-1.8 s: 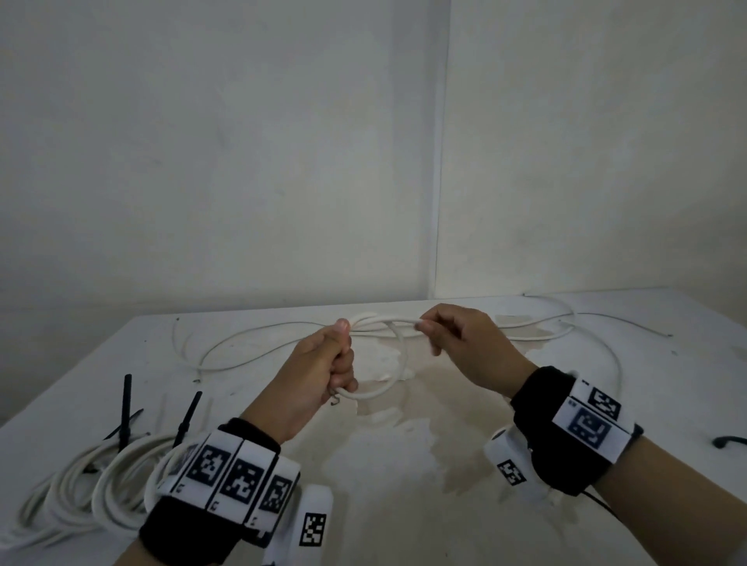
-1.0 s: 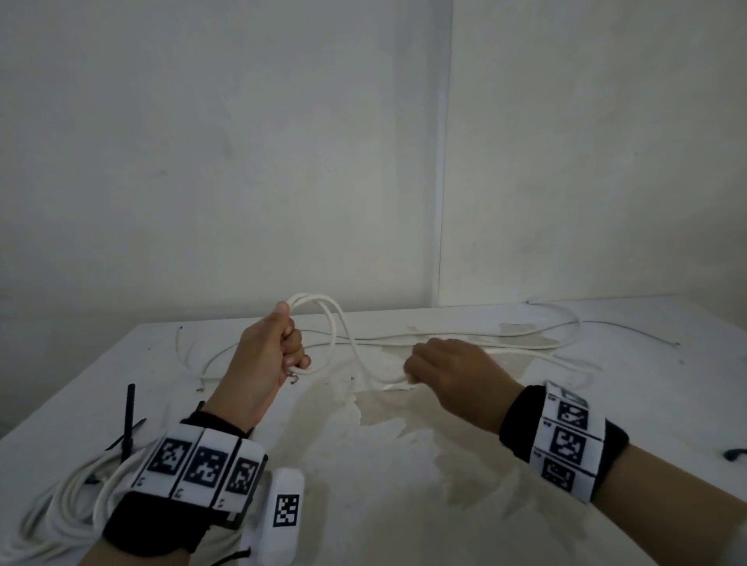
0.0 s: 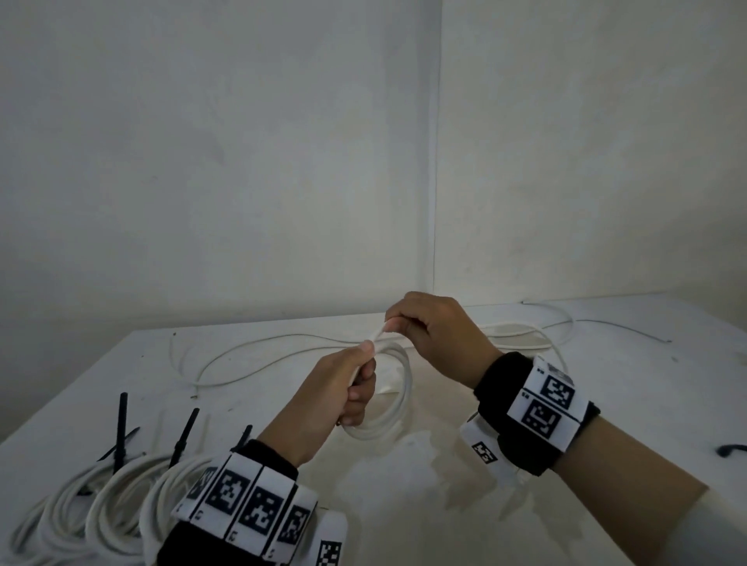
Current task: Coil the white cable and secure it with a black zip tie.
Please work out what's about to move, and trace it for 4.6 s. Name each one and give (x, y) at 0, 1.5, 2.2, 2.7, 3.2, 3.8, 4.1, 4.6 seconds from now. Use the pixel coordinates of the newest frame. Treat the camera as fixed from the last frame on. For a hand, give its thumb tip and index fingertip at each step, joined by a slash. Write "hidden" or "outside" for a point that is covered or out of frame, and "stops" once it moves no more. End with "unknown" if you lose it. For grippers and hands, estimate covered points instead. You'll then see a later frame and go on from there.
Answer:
white cable: (406, 385) (410, 385) (399, 365) (330, 327) (375, 333) (431, 397) (439, 393) (423, 375)
left hand: (369, 340)/(363, 377) (354, 330)/(359, 363) (331, 318)/(334, 349) (253, 296)/(264, 320) (337, 323)/(349, 354) (371, 337)/(380, 378) (380, 331)/(376, 373) (357, 321)/(351, 362)
right hand: (383, 316)/(384, 324) (391, 321)/(393, 342) (406, 319)/(397, 337) (414, 367)/(426, 370) (351, 395)/(364, 399) (401, 310)/(410, 316) (408, 314)/(405, 322) (411, 315)/(399, 352)

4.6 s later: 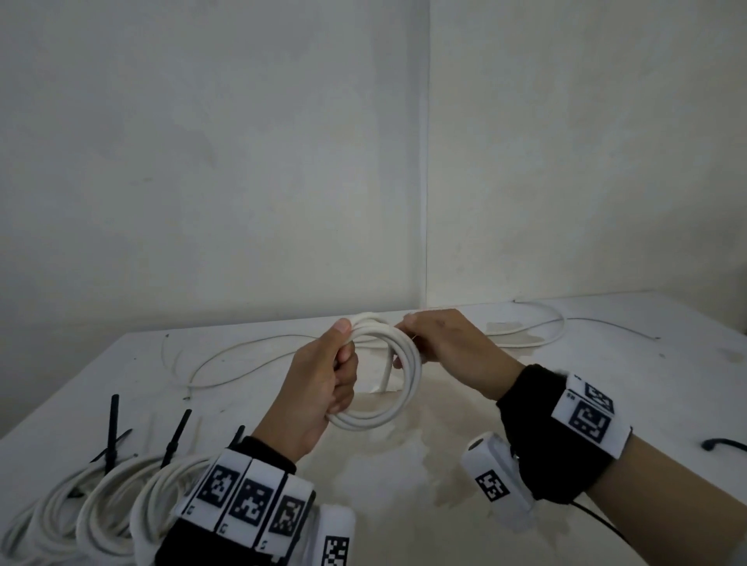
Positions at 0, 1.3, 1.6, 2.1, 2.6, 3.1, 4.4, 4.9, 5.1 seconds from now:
white cable: (411, 373) (405, 414) (405, 424) (398, 414) (421, 443) (433, 442) (594, 438) (564, 429) (548, 424)
black zip tie: (730, 442) (730, 442) (730, 442) (730, 442) (730, 442) (730, 442) (734, 443) (699, 431) (601, 377)
left hand: (346, 321)/(339, 361) (347, 349)/(374, 380) (345, 345)/(379, 379) (348, 320)/(363, 362) (386, 336)/(378, 383) (401, 340)/(411, 381) (520, 357)/(538, 395) (495, 354)/(513, 387) (481, 352)/(498, 385)
right hand: (399, 314)/(388, 350) (398, 301)/(395, 348) (387, 312)/(395, 360) (399, 306)/(398, 354) (406, 334)/(404, 373) (424, 345)/(421, 365) (744, 437)/(745, 427) (670, 396)/(681, 409) (583, 371)/(583, 378)

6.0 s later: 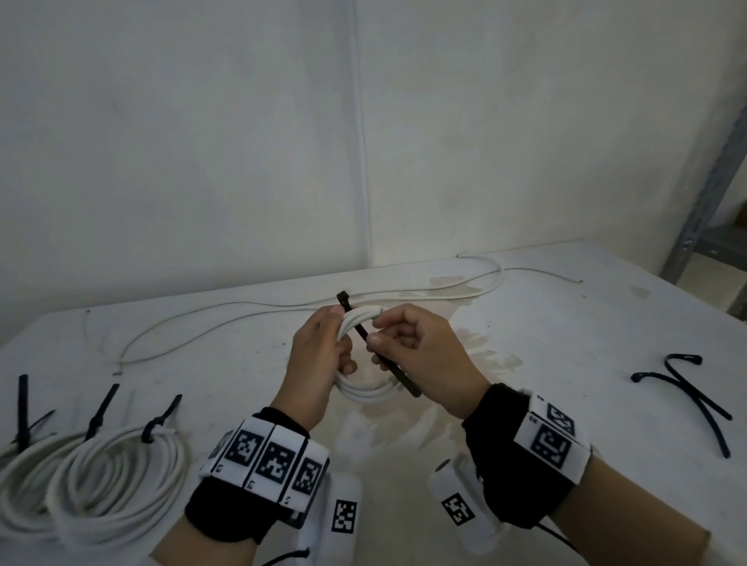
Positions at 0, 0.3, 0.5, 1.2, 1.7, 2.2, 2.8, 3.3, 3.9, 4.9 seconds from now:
white cable: (373, 392) (357, 394) (361, 396) (361, 394) (361, 390) (354, 386) (384, 408) (386, 410) (386, 408) (356, 401)
black zip tie: (373, 344) (330, 332) (322, 327) (330, 320) (337, 326) (330, 312) (351, 333) (366, 276) (364, 268) (323, 289)
left hand: (341, 312)/(351, 330) (323, 308)/(338, 324) (321, 311)/(336, 327) (320, 297)/(341, 326) (330, 299)/(344, 321) (328, 300)/(346, 309) (350, 315)/(366, 322) (359, 318)/(368, 333) (355, 312)/(364, 331) (280, 309)/(287, 363)
right hand: (368, 338)/(371, 333) (334, 366)/(324, 358) (334, 341)/(338, 353) (333, 328)/(344, 351) (333, 312)/(345, 340) (335, 312)/(336, 330) (343, 287)/(345, 311) (350, 290)/(361, 308) (352, 281)/(357, 299) (327, 296)/(335, 343)

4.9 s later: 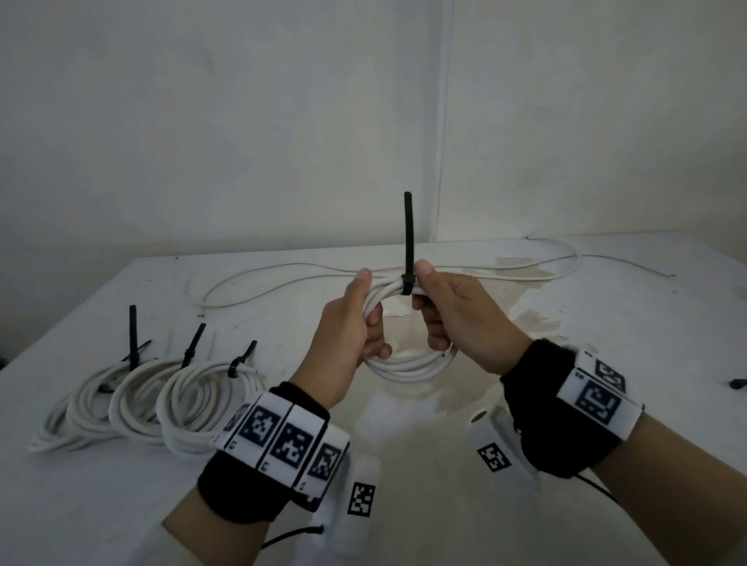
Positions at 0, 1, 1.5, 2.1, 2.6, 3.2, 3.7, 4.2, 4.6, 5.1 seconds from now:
white cable: (411, 370) (331, 400) (295, 421) (284, 418) stops
black zip tie: (409, 251) (292, 298) (250, 347) (253, 325) stops
white cable: (379, 275) (379, 275) (379, 275) (379, 275) (364, 282) (369, 260) (411, 221) (428, 227) (391, 295) (359, 304)
left hand: (367, 266)/(373, 318) (265, 334)/(266, 346) (227, 379)/(213, 399) (248, 270)/(234, 283) (258, 271)/(258, 272) (257, 275)/(253, 277) (255, 226)/(257, 241) (259, 201)/(271, 222) (290, 215)/(301, 234) (331, 232)/(351, 252)
right hand: (415, 257)/(420, 304) (304, 316)/(293, 319) (327, 315)/(332, 311) (378, 284)/(388, 278) (362, 275)/(365, 267) (375, 244)/(380, 246) (438, 204)/(432, 219) (448, 216)/(451, 224) (423, 290)/(427, 291) (362, 261)/(377, 272)

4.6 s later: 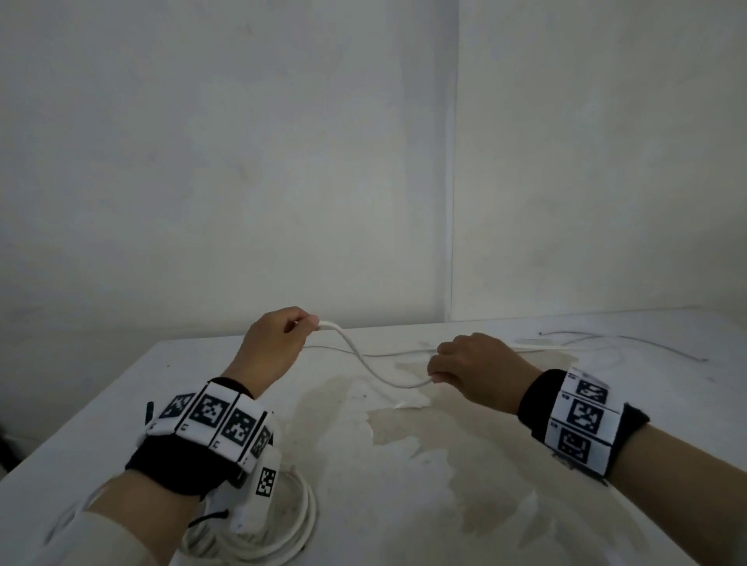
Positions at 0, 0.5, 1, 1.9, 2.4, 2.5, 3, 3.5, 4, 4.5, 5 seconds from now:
white cable: (409, 385) (380, 400) (390, 361) (428, 426) (422, 428) (426, 430) (436, 426) (450, 419) (434, 421) stops
left hand: (309, 314)/(320, 331) (349, 332)/(368, 351) (385, 331)/(397, 374) (387, 347)/(389, 372) (393, 347)/(389, 371) (392, 347)/(393, 370) (366, 362)/(385, 373) (398, 377)/(394, 382) (383, 369)/(380, 379) (387, 359)/(392, 385) (377, 347)/(389, 394)
right hand: (442, 386)/(447, 387) (380, 366)/(395, 374) (391, 345)/(396, 357) (410, 332)/(416, 352) (403, 345)/(397, 360) (403, 344)/(399, 359) (413, 342)/(414, 357) (422, 337)/(426, 354) (414, 354)/(425, 372) (418, 352)/(429, 367) (425, 343)/(433, 358)

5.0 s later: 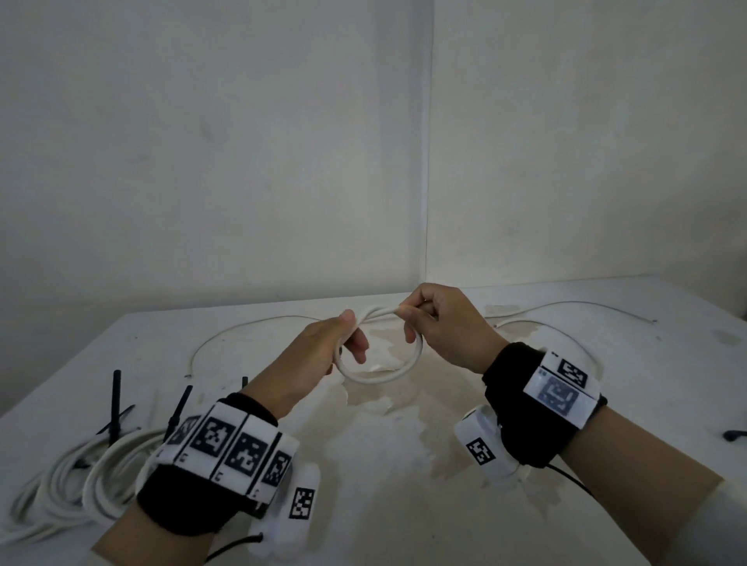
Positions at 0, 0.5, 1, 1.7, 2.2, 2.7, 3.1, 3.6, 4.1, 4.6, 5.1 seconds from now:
white cable: (404, 371) (403, 366) (405, 364) (358, 285) (336, 339) (390, 387) (403, 387) (350, 320) (315, 314) (372, 316) (397, 412)
left hand: (349, 307)/(361, 351) (348, 306)/(349, 343) (345, 305)/(357, 341) (248, 286)/(264, 309) (293, 286)/(306, 312) (359, 310)/(364, 343) (357, 314)/(363, 352) (273, 274)/(284, 302) (246, 275)/(259, 297) (334, 300)/(347, 329) (370, 335)/(382, 361)
right hand: (396, 304)/(404, 317) (399, 302)/(406, 315) (399, 299)/(407, 312) (447, 306)/(446, 309) (363, 356)/(371, 367) (353, 326)/(375, 320) (385, 292)/(385, 299) (403, 320)/(392, 317) (398, 353)/(396, 357) (346, 374)/(355, 377) (367, 351)/(379, 345)

